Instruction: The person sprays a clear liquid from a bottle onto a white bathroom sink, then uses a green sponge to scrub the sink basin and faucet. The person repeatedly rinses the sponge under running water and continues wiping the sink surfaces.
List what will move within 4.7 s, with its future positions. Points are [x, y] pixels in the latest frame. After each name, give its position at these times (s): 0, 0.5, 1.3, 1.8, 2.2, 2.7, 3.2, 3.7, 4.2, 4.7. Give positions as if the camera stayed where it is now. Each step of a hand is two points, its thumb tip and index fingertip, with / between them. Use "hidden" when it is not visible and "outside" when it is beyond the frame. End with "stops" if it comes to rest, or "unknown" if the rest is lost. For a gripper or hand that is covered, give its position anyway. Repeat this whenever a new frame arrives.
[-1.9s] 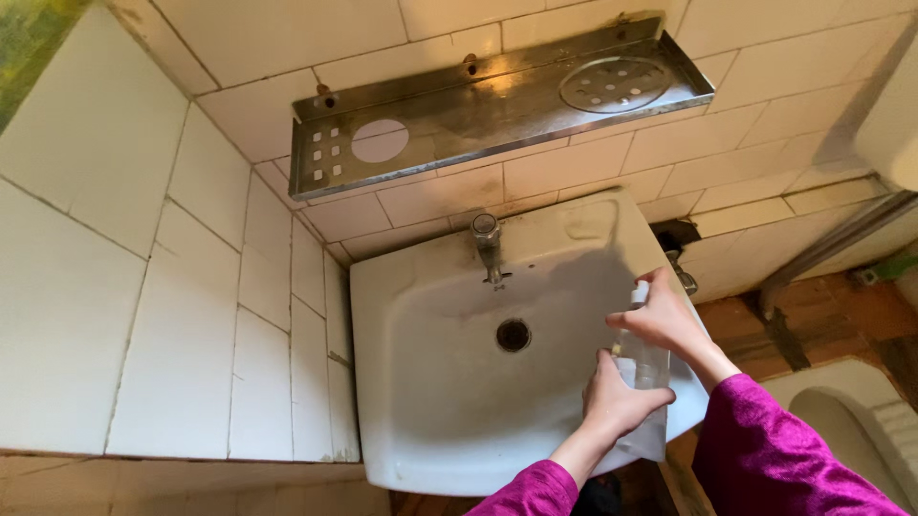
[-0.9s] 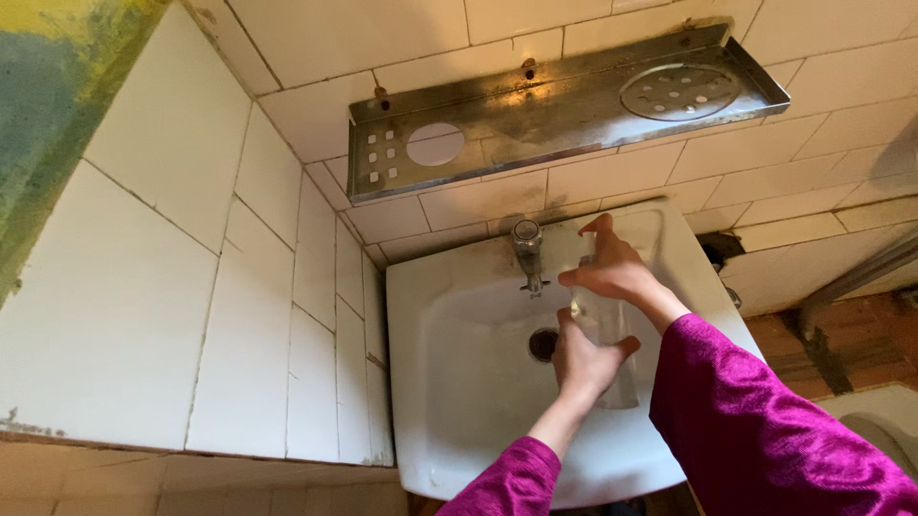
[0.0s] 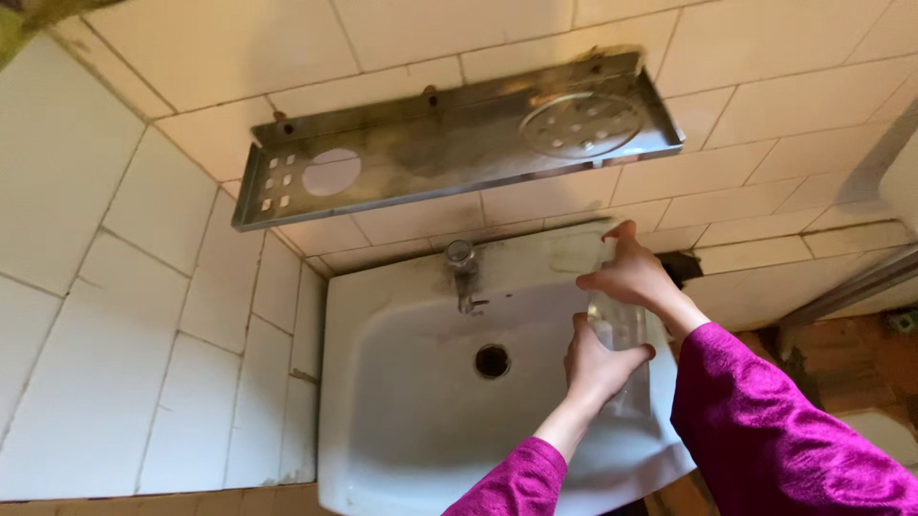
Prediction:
clear spray bottle: [620, 335] [669, 284] outside outside outside outside outside hidden hidden hidden
green sponge: hidden outside outside outside outside outside outside [596, 223] [506, 346] [516, 352]
chrome faucet knob: [460, 255] [460, 255] hidden hidden hidden hidden hidden hidden [492, 238] [490, 243]
left hand: [650, 352]/[595, 317] [723, 299]/[662, 257] outside outside outside outside outside [609, 162]/[628, 181] [474, 330]/[470, 330] [483, 329]/[480, 338]
right hand: [584, 284]/[614, 234] [687, 260]/[686, 219] outside outside outside outside outside [653, 163]/[619, 178] [484, 258]/[507, 232] [492, 259]/[468, 244]

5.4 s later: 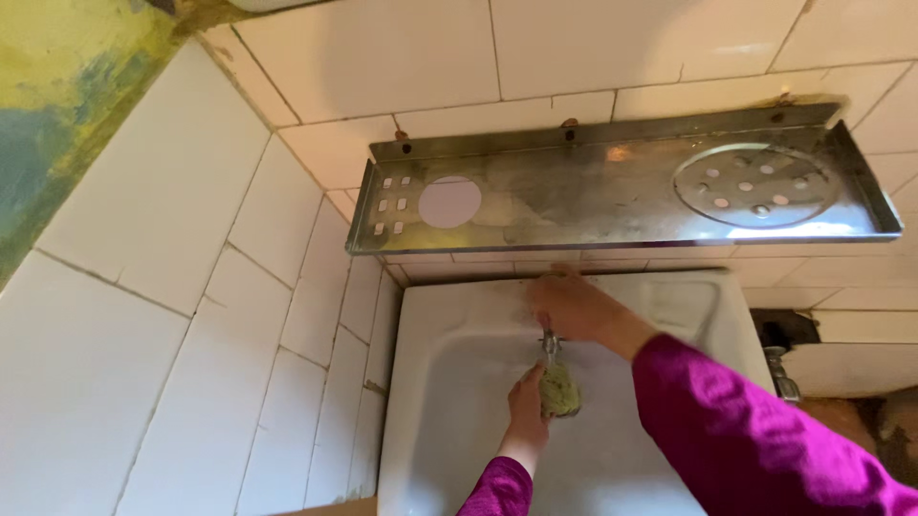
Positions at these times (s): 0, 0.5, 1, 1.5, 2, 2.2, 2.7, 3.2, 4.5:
left hand: [538, 364]/[541, 366] [525, 364]/[543, 379] [526, 366]/[541, 375] [508, 361]/[515, 362] [516, 366]/[531, 360] [525, 362]/[529, 369] [521, 358]/[535, 369] [522, 369]/[520, 364] [539, 363]/[554, 371]
right hand: [552, 314]/[547, 319] [564, 372]/[565, 382] [561, 361]/[553, 365] [555, 368]/[564, 369] [563, 377]/[553, 378] [553, 377]/[561, 366] [559, 353]/[562, 360] [552, 371]/[567, 360] [556, 363]/[545, 377]

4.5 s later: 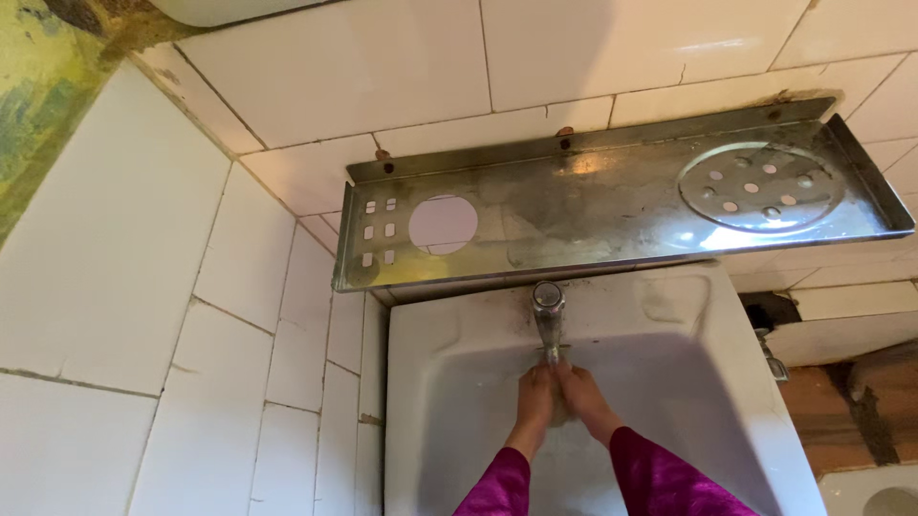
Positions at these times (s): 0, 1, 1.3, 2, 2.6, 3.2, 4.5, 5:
green sponge: [556, 393] [549, 381] [560, 385] [551, 390] [558, 385] [547, 370] [559, 389] [547, 395]
left hand: [544, 362]/[559, 368] [538, 374]/[526, 355] [537, 357]/[546, 354] [524, 353]/[535, 348] [537, 356]/[557, 364] [542, 364]/[541, 354] [535, 352]/[546, 362] [525, 356]/[535, 367]
right hand: [560, 360]/[549, 374] [551, 375]/[551, 354] [571, 351]/[559, 352] [560, 352]/[553, 365] [563, 350]/[557, 355] [553, 363]/[562, 366] [553, 307]/[518, 293] [520, 280]/[559, 293]

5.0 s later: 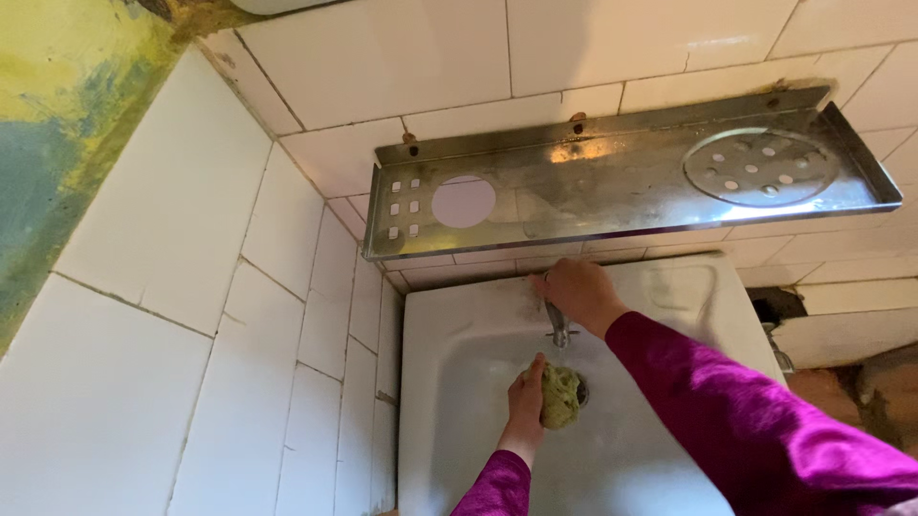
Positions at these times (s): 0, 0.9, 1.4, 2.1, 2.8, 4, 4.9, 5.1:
green sponge: [558, 396] [544, 400] [588, 415] [700, 287] [672, 281] [669, 284] [641, 292] [693, 277]
left hand: [537, 357]/[546, 369] [522, 361]/[534, 372] [582, 392]/[589, 380] [625, 317]/[616, 290] [600, 345]/[596, 314] [589, 365]/[593, 328] [588, 350]/[596, 329] [583, 358]/[592, 331]
right hand: [535, 282]/[572, 296] [550, 280]/[578, 272] [612, 335]/[619, 359] [669, 299]/[714, 258] [658, 298]/[683, 286] [646, 296]/[672, 277] [639, 308]/[642, 281] [680, 281]/[719, 265]

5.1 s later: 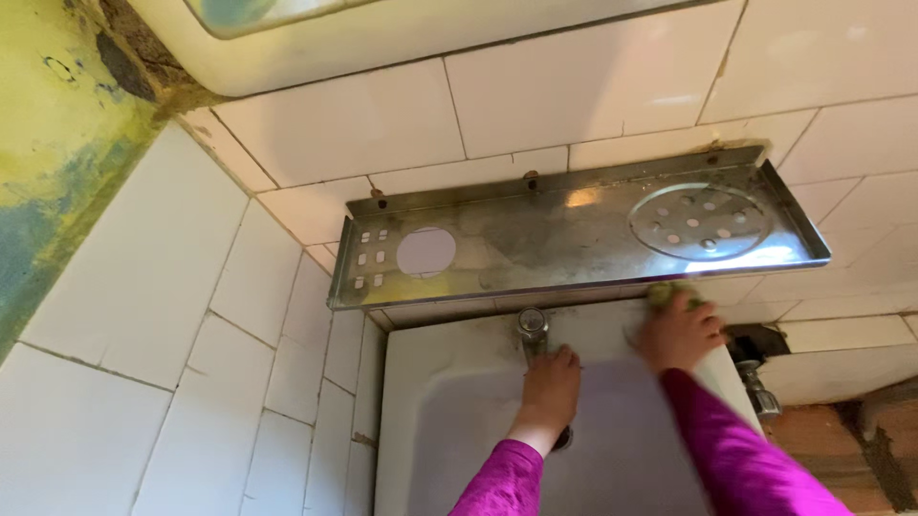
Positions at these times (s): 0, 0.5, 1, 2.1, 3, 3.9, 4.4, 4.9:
green sponge: [670, 300] [681, 310] [714, 342] [722, 392] [705, 302] [755, 384] [749, 381] outside
left hand: [565, 385]/[572, 357] [564, 389]/[572, 371] [557, 392]/[568, 361] [563, 388]/[571, 358] [554, 382]/[561, 372] outside outside outside
right hand: [658, 303]/[694, 287] [683, 332]/[694, 311] [700, 357]/[729, 337] [710, 411]/[743, 375] [702, 308]/[700, 315] [740, 392]/[751, 382] [740, 398]/[768, 370] outside/[797, 506]

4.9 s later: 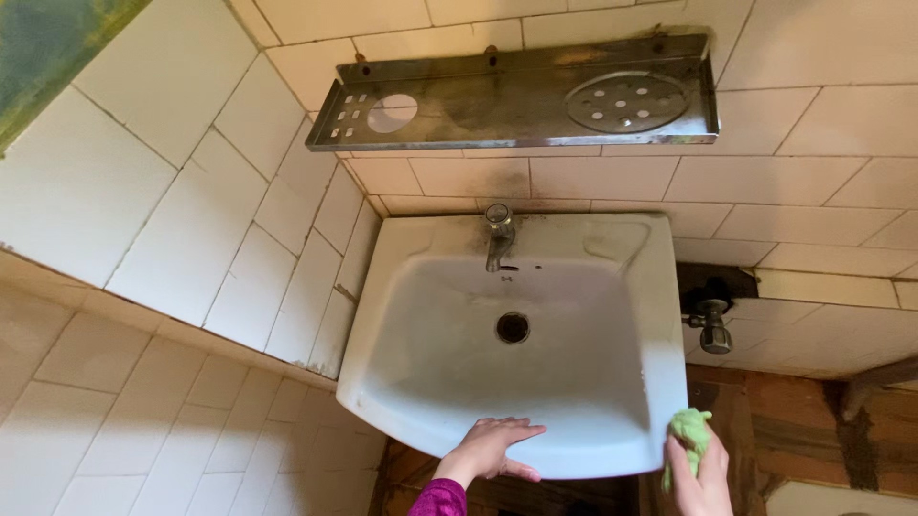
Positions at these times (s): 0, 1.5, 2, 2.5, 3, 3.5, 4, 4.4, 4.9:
green sponge: [688, 436] [619, 454] [477, 434] [609, 445] [543, 456] [539, 483] [653, 494] [473, 420] [563, 427]
left hand: [536, 484]/[543, 428] [523, 486]/[519, 437] [413, 454]/[417, 419] [408, 456]/[413, 420] [412, 457]/[416, 420] [416, 453]/[420, 417] [414, 452]/[419, 416] [419, 448]/[415, 406] [374, 423]/[363, 385]
right hand: [681, 439]/[683, 424] [601, 476]/[616, 433] [463, 456]/[482, 428] [589, 464]/[613, 444] [540, 483]/[547, 448] [557, 471]/[546, 460] [676, 496]/[663, 468] [468, 448]/[471, 424] [550, 431]/[577, 426]

